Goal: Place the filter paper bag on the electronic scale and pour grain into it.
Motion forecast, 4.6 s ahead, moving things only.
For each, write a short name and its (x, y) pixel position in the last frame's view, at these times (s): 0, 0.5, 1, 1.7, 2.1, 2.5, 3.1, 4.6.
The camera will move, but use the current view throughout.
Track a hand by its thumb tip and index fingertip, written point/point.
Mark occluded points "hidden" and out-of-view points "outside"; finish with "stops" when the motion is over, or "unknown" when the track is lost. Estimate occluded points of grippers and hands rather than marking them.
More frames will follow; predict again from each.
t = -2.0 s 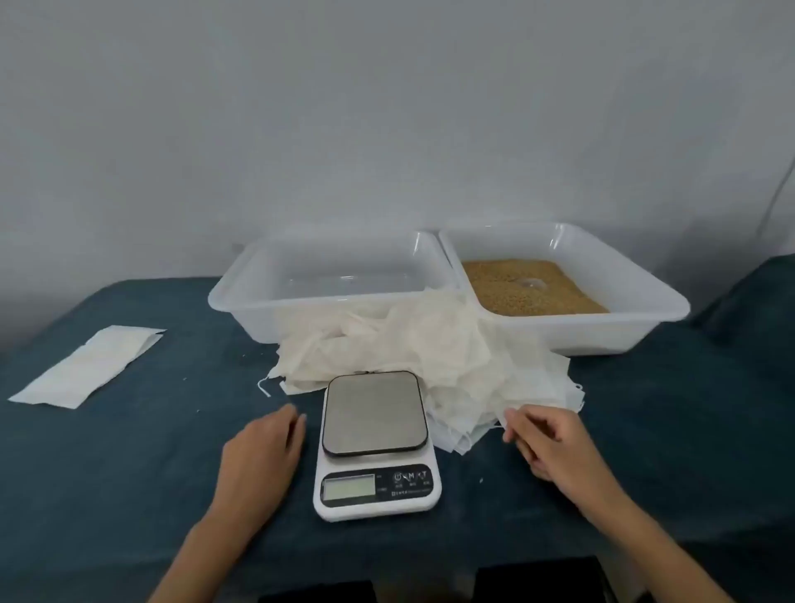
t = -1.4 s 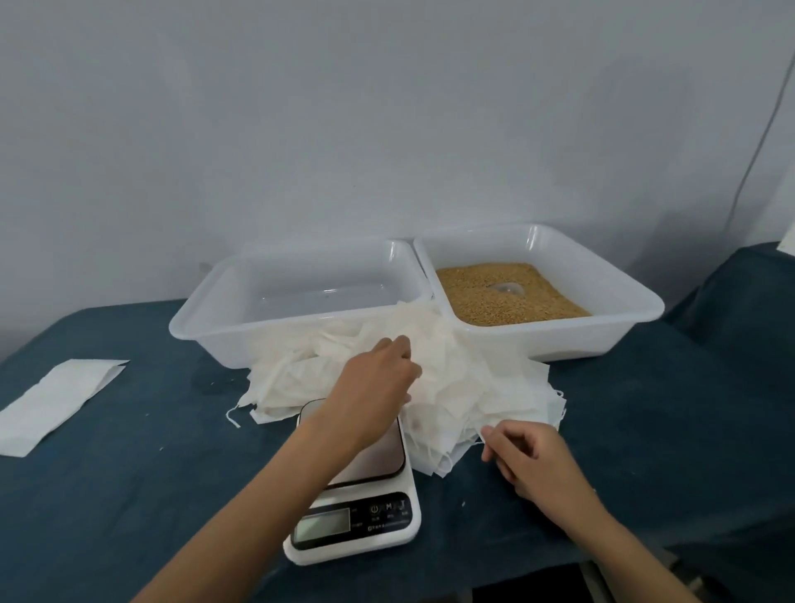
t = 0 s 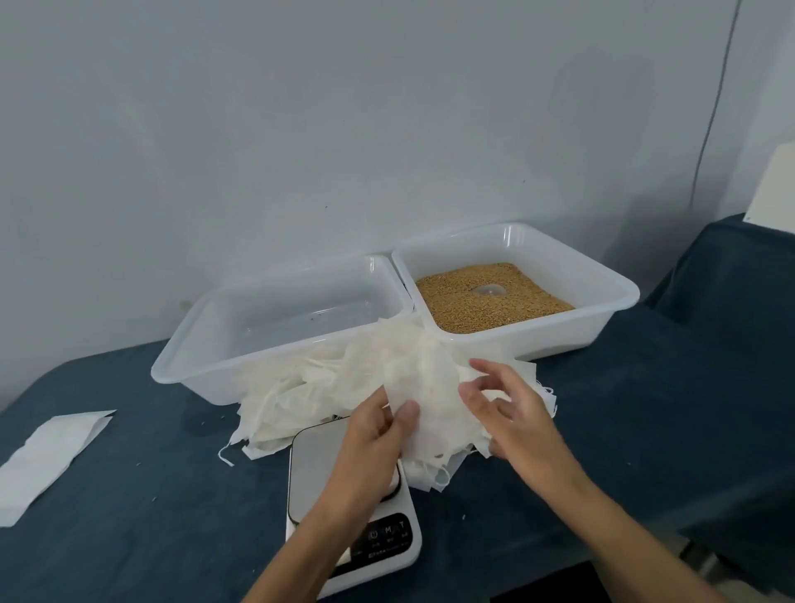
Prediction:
white filter paper bag: (431, 404) (425, 456) (393, 482) (397, 467) (402, 475) (399, 467) (398, 459) (370, 447)
left hand: (413, 400)/(431, 388) (428, 456)/(429, 440) (402, 475)/(396, 490) (397, 459)/(400, 487) (390, 457)/(407, 445) (374, 452)/(383, 436) (367, 448)/(383, 457) (382, 466)/(390, 416)
right hand: (459, 388)/(461, 367) (433, 428)/(445, 441) (408, 454)/(423, 430) (425, 454)/(407, 469) (407, 447)/(403, 457) (426, 435)/(431, 435) (415, 448)/(409, 454) (341, 432)/(374, 451)

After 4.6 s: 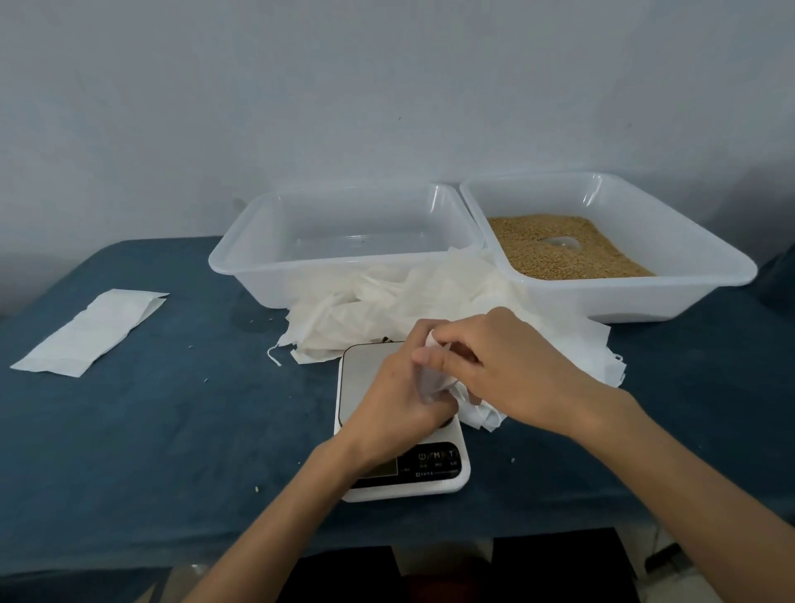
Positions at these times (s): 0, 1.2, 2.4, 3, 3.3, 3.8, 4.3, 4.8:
white filter paper bag: (437, 373) (413, 310) (416, 287) (414, 284) (418, 281) (419, 290) (419, 288) (424, 285)
clear plastic scoop: (562, 242) (562, 242) (553, 224) (556, 236) (559, 232) (554, 249) (572, 240) (574, 235)
left hand: (442, 394)/(460, 346) (427, 320)/(424, 294) (423, 303)/(437, 277) (423, 303)/(438, 267) (443, 285)/(442, 264) (450, 297)/(440, 272) (461, 299)/(440, 268) (460, 298)/(451, 269)
right hand: (413, 351)/(445, 377) (555, 213)/(552, 217) (571, 246)/(592, 224) (577, 241)/(592, 245) (614, 231)/(610, 223) (586, 249)/(590, 250) (610, 243)/(617, 233) (613, 243)/(613, 234)

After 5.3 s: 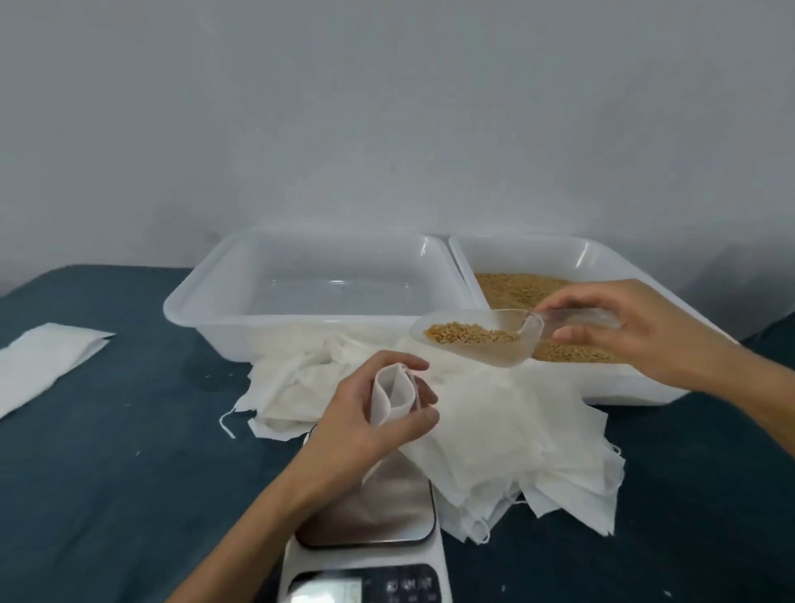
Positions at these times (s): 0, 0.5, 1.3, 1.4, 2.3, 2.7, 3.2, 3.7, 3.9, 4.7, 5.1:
white filter paper bag: (393, 404) (385, 413) (388, 418) (389, 419) (386, 417) (387, 416) (382, 424) (387, 427) (401, 393) (416, 277) (416, 279)
clear plastic scoop: (494, 336) (480, 360) (470, 360) (470, 360) (462, 357) (462, 350) (465, 341) (563, 317) (554, 317) (554, 301) (552, 314)
left hand: (433, 414)/(428, 373) (431, 413)/(426, 379) (433, 422)/(430, 392) (436, 428)/(429, 389) (434, 432)/(420, 383) (431, 433)/(419, 392) (426, 427)/(415, 387) (406, 384)/(422, 381) (408, 354)/(425, 347) (416, 259)/(423, 261) (429, 230)/(423, 233)
right hand: (552, 337)/(532, 321) (543, 346)/(515, 327) (527, 335)/(504, 321) (527, 334)/(504, 320) (516, 321)/(500, 310) (528, 309)/(504, 301) (521, 320)/(511, 304) (594, 328)/(609, 333) (585, 335)/(601, 339) (555, 317)/(550, 305) (557, 318)/(549, 310)

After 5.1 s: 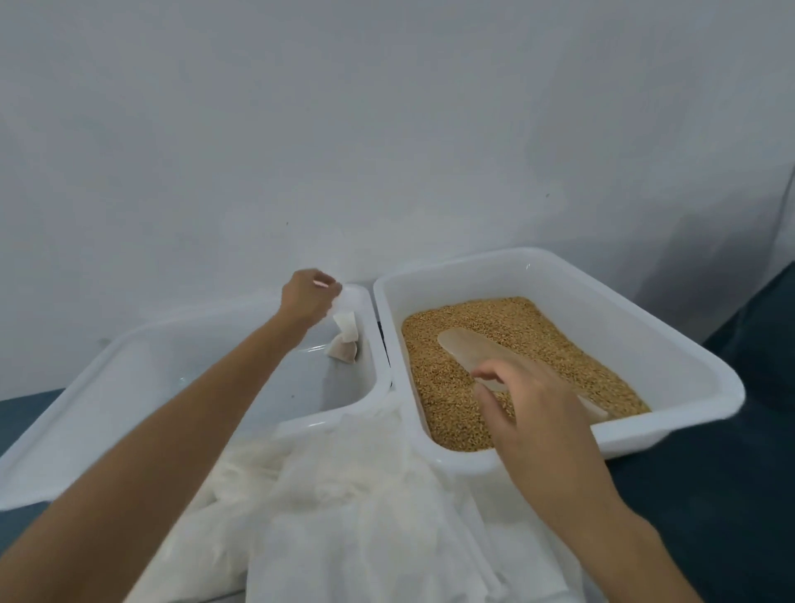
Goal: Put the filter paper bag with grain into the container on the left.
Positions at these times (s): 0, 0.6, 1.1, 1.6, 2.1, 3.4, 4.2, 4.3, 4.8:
white filter paper bag: hidden hidden (198, 571) outside (278, 521) (301, 529) (304, 515) (302, 520) (281, 516)
left hand: (337, 287)/(333, 290) outside/(297, 561) (143, 544)/outside (200, 571)/outside (232, 498)/(240, 525) (304, 511)/(314, 531) (285, 502)/(277, 464) (286, 503)/(276, 468) (252, 481)/(270, 494)
right hand: (478, 382)/(470, 371) (454, 391)/(441, 373) outside outside/(252, 577) (316, 507)/(304, 510) (306, 519)/(299, 503) (335, 503)/(341, 494) (327, 510)/(340, 501) (328, 502)/(332, 509)

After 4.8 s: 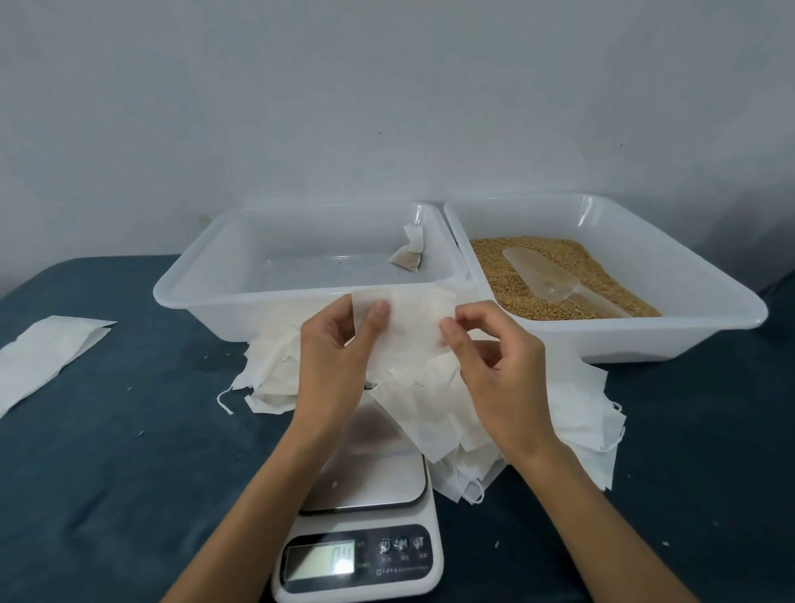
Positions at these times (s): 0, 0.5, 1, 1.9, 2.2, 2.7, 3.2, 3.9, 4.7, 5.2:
white filter paper bag: (405, 328) (417, 341) (421, 374) (366, 395) (359, 393) (358, 393) (363, 397) stops
clear plastic scoop: (549, 277) (549, 277) (549, 277) (550, 278) (565, 273) (557, 283) (552, 268) (555, 297) (530, 285) (445, 317)
left hand: (382, 305)/(393, 317) (378, 300)/(392, 325) (441, 421)/(434, 316) (387, 409)/(400, 343) (387, 403)/(393, 337) (396, 403)/(395, 339) (404, 403)/(404, 346) (402, 401)/(402, 346) (404, 401)/(404, 348) (401, 394)/(399, 368)
right hand: (445, 320)/(446, 326) (436, 335)/(453, 371) (426, 324)/(450, 382) (567, 304)/(583, 289) (625, 264)/(612, 265) (592, 295)/(586, 279) (591, 284)/(576, 267) (587, 304)/(589, 293) (570, 298)/(551, 281) (501, 310)/(474, 280)

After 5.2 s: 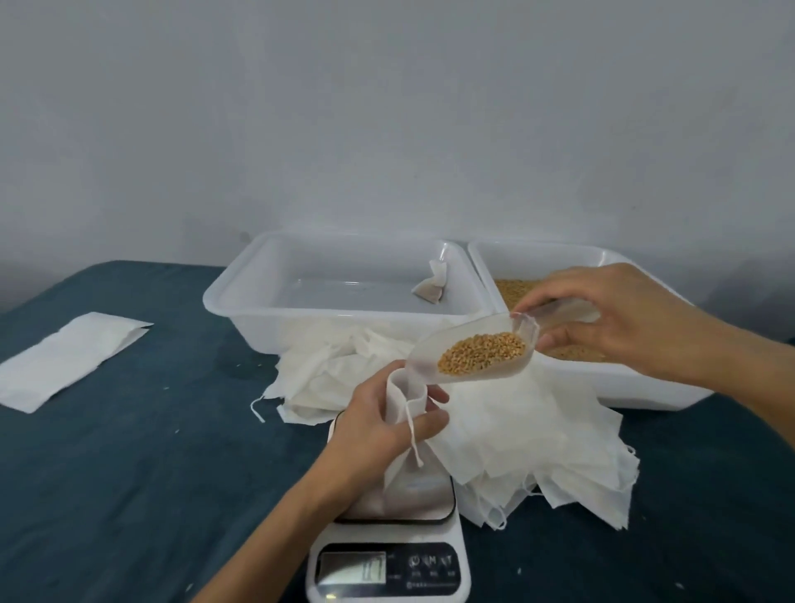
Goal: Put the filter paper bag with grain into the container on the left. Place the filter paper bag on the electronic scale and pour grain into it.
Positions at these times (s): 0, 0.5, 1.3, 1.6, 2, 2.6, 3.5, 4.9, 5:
white filter paper bag: (405, 414) (405, 419) (407, 421) (407, 420) (407, 418) (398, 424) (417, 258) (448, 270) (448, 270)
clear plastic scoop: (487, 347) (481, 349) (477, 353) (474, 351) (468, 344) (525, 279) (549, 333) (538, 315) (538, 315)
left hand: (439, 415)/(437, 391) (447, 417)/(444, 376) (448, 420)/(446, 384) (448, 424)/(442, 379) (447, 419)/(441, 373) (440, 410)/(431, 367) (418, 226)/(422, 250) (455, 350)/(459, 354) (424, 415)/(455, 416)
right hand: (537, 345)/(515, 316) (532, 344)/(503, 317) (533, 341)/(501, 314) (531, 333)/(501, 308) (533, 304)/(498, 294) (559, 301)/(561, 269) (577, 329)/(583, 314) (543, 312)/(539, 322) (541, 312)/(537, 324)

